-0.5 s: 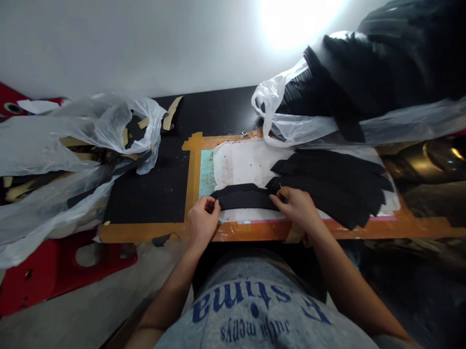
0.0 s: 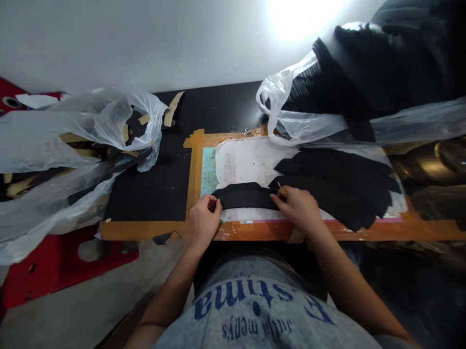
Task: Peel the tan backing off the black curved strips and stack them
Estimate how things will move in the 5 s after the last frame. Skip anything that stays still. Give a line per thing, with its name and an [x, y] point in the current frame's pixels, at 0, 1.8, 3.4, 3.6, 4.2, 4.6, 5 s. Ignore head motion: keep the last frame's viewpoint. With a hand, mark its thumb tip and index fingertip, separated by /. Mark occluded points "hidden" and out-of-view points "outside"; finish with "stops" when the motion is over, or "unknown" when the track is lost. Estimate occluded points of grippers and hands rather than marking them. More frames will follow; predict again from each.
black curved strip: [246, 199] [313, 189] stops
black curved strip: hidden hidden [208, 251] [253, 240] [291, 244] [277, 230] [255, 209]
bunch of tan backing papers: [293, 223] [359, 241] [331, 255] [295, 245] [339, 259] [322, 254] [303, 233]
left hand: [218, 202]/[217, 205] [156, 166]/[161, 158] [192, 209]/[194, 203] [246, 232]/[263, 217] [240, 217]/[251, 202] [234, 234]/[232, 225] [220, 210]/[219, 210]
right hand: [274, 197]/[280, 203] [326, 209]/[328, 213] [314, 212]/[315, 215] [274, 235]/[274, 228] [339, 241]/[330, 243] [326, 232]/[316, 231] [285, 209]/[292, 214]

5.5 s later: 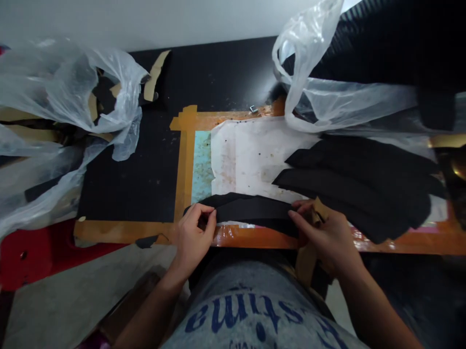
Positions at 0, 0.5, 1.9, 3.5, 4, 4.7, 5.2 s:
black curved strip: hidden hidden hidden hidden hidden [176, 186] [225, 245]
bunch of tan backing papers: [311, 240] [309, 236] [305, 251] [321, 250] [316, 253] [307, 259] [308, 279]
left hand: [213, 212]/[213, 214] [215, 210]/[216, 212] [257, 217]/[257, 198] [210, 209]/[207, 206] [82, 138]/[82, 127] [198, 205]/[207, 198] [256, 268]/[278, 268]
right hand: [290, 211]/[298, 217] [289, 209]/[297, 216] [285, 235]/[295, 246] [289, 225]/[301, 226] unknown

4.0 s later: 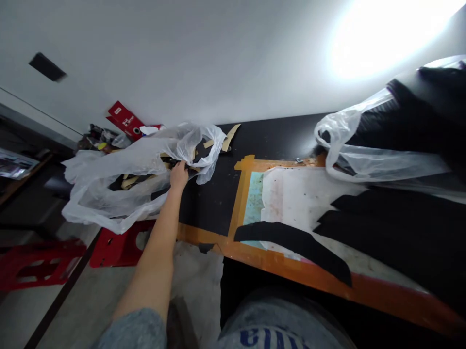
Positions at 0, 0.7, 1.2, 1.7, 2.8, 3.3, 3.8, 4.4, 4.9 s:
black curved strip: hidden [238, 205] [267, 252] [307, 264] [297, 254] [291, 247] [288, 246] [290, 243] [329, 254]
bunch of tan backing papers: [371, 300] [359, 299] [358, 308] [393, 317] [373, 296] [354, 277] [348, 277] [385, 294] [422, 316]
left hand: [185, 170]/[187, 163] [254, 224]/[262, 219] [304, 289]/[325, 286] [275, 263]/[282, 267] [270, 233]/[262, 237] [268, 228]/[261, 233] [267, 228]/[261, 232] [250, 221]/[249, 219] [213, 194]/[213, 188]

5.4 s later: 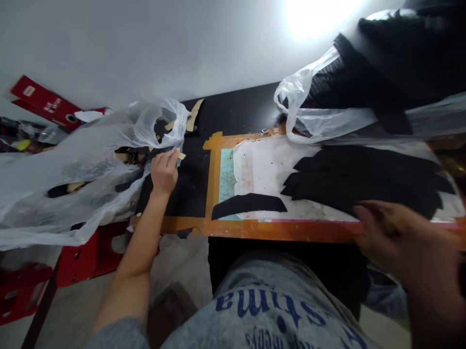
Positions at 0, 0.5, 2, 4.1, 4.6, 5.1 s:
black curved strip: [314, 202] [336, 191] [336, 191] hidden hidden hidden
black curved strip: [167, 154] [269, 225] [250, 203] [253, 203] [249, 214] [284, 211]
bunch of tan backing papers: [332, 237] [304, 236] [301, 220] hidden hidden hidden
left hand: [178, 161]/[182, 155] [266, 224]/[282, 215] [222, 214]/[220, 220] [241, 212]/[237, 193] [237, 226]/[231, 216] [278, 218]/[271, 206]

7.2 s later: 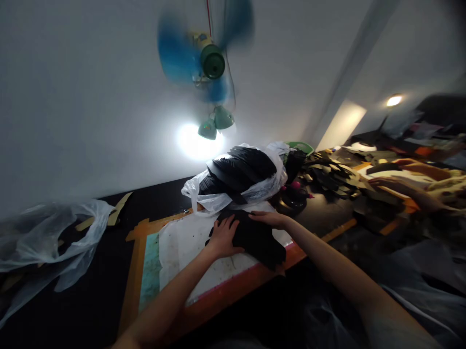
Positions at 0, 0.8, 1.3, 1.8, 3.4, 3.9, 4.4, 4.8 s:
stack of black curved strips: [253, 237] [248, 237] [296, 237] [234, 171] [216, 220] [216, 220] [225, 207] [237, 220]
white plastic bag of black strips: [239, 177] [239, 177] [239, 177] [232, 182] [193, 219] [200, 218] [197, 218] [210, 205]
left hand: [241, 251]/[238, 222] [243, 252]/[236, 222] [204, 208]/[189, 200] [183, 178]/[186, 178] unknown
right hand: [248, 215]/[245, 216] [250, 256]/[241, 228] [298, 247]/[289, 230] [233, 167]/[242, 156] [249, 166]/[242, 159] [256, 173]/[255, 171] unknown

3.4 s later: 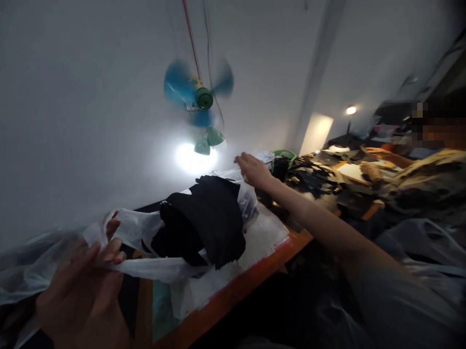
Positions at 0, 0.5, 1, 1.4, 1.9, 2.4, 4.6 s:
stack of black curved strips: [215, 218] [215, 218] [225, 207] [236, 219] [236, 225] [230, 228] [217, 205]
white plastic bag of black strips: [197, 228] [203, 227] [201, 220] [210, 210] [206, 213] [207, 212] [216, 216]
right hand: [241, 172]/[235, 167] [248, 178]/[247, 177] unknown

